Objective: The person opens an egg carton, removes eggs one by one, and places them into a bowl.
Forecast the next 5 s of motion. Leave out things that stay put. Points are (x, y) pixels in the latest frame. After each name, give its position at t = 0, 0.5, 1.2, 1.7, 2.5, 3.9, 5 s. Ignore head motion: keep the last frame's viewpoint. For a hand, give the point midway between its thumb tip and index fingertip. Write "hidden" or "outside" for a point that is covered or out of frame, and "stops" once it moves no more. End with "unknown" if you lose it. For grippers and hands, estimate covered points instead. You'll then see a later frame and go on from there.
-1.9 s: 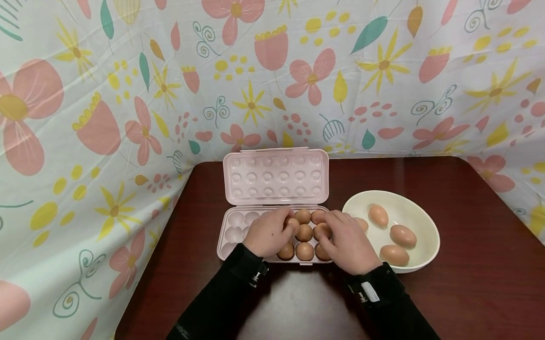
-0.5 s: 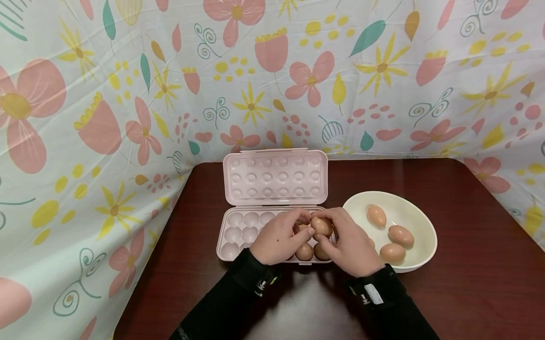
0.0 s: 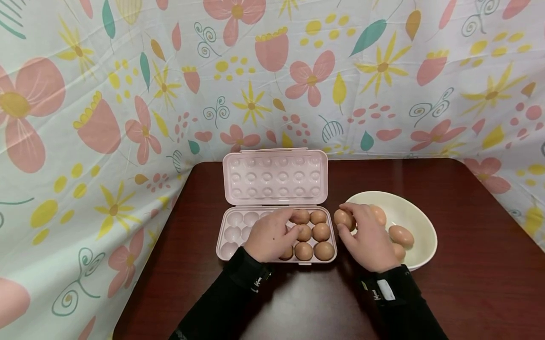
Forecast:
brown egg: (344, 220) (351, 224) (360, 231) hidden hidden hidden (361, 239)
brown egg: (287, 252) (287, 252) (287, 252) (287, 252) (286, 248) (296, 233) (309, 233)
left hand: (309, 222) (305, 226) (303, 234) (299, 239) (298, 249) (311, 232) (327, 229)
right hand: (349, 215) (357, 217) (358, 226) (356, 221) (348, 220) (323, 230) (317, 235)

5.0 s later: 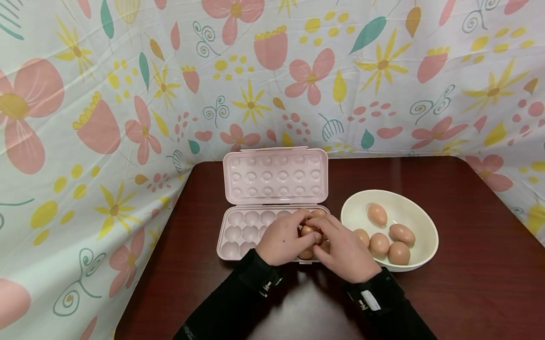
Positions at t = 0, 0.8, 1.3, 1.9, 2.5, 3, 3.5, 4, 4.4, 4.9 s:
brown egg: (309, 232) (329, 224) (348, 218) (352, 227) hidden hidden hidden hidden hidden hidden
left hand: (327, 229) (321, 228) (316, 229) (316, 229) (315, 229) (318, 216) stops
right hand: (317, 235) (336, 221) (356, 215) (357, 220) (356, 221) (350, 218) stops

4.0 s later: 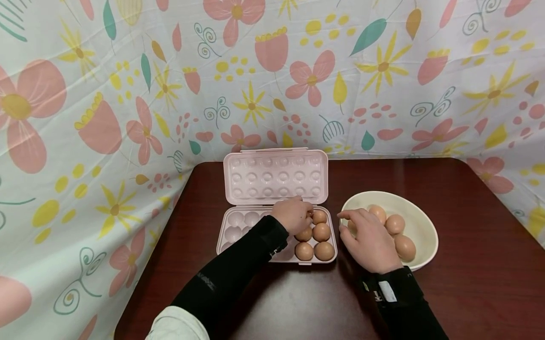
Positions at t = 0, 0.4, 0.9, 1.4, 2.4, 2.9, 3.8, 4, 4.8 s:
brown egg: (305, 217) (305, 217) (305, 217) (305, 215) (328, 223) (336, 226) (349, 218) (348, 219) (348, 225)
left hand: (319, 217) (315, 217) (316, 216) (316, 213) (338, 220) (344, 222) (344, 223) (340, 223) (332, 224)

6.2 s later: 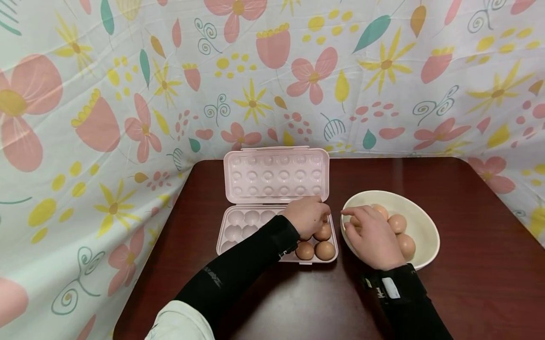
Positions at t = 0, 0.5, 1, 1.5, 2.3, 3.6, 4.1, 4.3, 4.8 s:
brown egg: (322, 217) (322, 216) (322, 216) (313, 212) (319, 218) (351, 217) (352, 223) (353, 226) (362, 234)
left hand: (334, 219) (332, 218) (325, 220) (322, 212) (327, 216) (328, 214) (321, 215) stops
right hand: (353, 217) (352, 218) (346, 216) (340, 215) (328, 219) (359, 214) (359, 219) (359, 222) (361, 231)

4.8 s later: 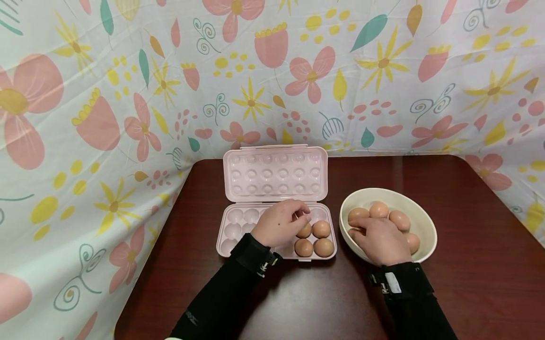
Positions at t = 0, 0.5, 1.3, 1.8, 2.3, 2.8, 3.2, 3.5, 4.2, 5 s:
brown egg: (360, 230) hidden hidden (373, 231) stops
brown egg: (304, 230) (304, 230) (304, 230) (304, 228) (305, 229) (314, 221) (325, 223) (329, 223) (351, 218) (354, 226)
left hand: (317, 216) (317, 218) (319, 224) (319, 224) (316, 226) (324, 214) (334, 217) (339, 217) (333, 223) (326, 230)
right hand: (359, 228) (358, 217) (339, 221) (336, 221) (332, 219) (327, 218) (327, 219) (334, 220) (357, 213) (358, 222)

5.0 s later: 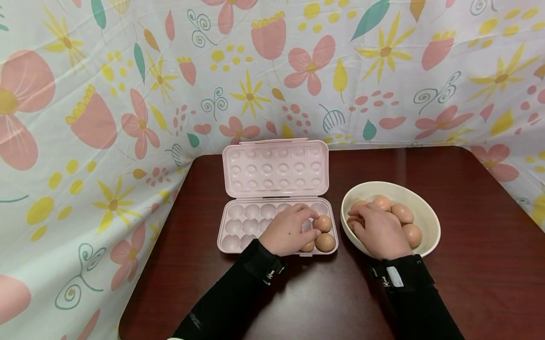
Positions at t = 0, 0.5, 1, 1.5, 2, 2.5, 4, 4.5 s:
brown egg: (307, 245) (307, 245) (308, 242) (307, 243) (307, 237) (313, 224) (353, 216) (357, 225)
left hand: (327, 226) (323, 236) (323, 242) (321, 241) (321, 238) (325, 218) (332, 221) (333, 225)
right hand: (359, 217) (355, 211) (343, 216) (340, 218) (340, 218) (335, 217) (359, 213) (362, 220)

